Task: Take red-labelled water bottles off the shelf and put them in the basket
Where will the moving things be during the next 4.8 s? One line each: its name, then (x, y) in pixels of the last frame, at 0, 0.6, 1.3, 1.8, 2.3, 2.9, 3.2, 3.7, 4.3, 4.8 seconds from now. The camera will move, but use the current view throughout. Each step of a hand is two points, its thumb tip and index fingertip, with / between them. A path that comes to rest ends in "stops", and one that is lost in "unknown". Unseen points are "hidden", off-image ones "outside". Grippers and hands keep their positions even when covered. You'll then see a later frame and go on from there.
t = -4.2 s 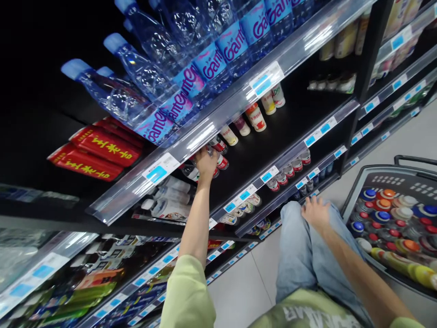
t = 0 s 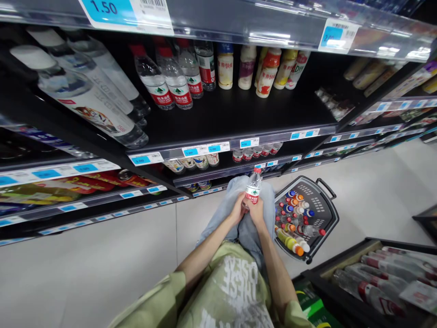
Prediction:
red-labelled water bottle: (253, 189) (242, 196) (239, 198) (237, 204) (240, 208) (239, 207) (241, 207) stops
left hand: (244, 191)/(248, 200) (236, 186)/(244, 187) (238, 189)/(237, 187) (238, 190)/(238, 192) unknown

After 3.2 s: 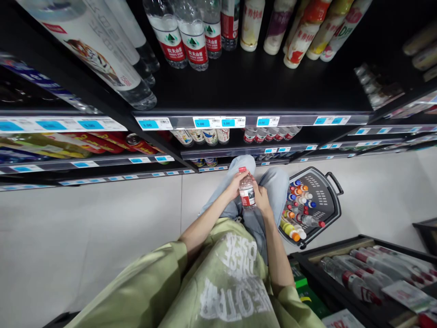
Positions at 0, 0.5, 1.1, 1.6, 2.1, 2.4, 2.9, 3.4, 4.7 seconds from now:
red-labelled water bottle: (247, 189) (248, 189) (247, 190) (248, 190) (258, 179) (268, 183) (270, 195) (299, 204) (324, 208)
left hand: (250, 171)/(249, 175) (248, 172)/(250, 172) (249, 171)/(248, 174) (250, 171)/(250, 174) (257, 183)/(256, 173) (262, 197)/(262, 181) (263, 203)/(264, 181) (265, 193)/(265, 191) (261, 190)/(260, 190)
right hand: (252, 182)/(250, 196) (252, 181)/(243, 189) (254, 179)/(243, 184) (252, 179)/(245, 188) (258, 178)/(257, 177) (272, 178)/(274, 177) (287, 194)/(286, 198) (315, 218)/(307, 224) (333, 213)/(335, 212)

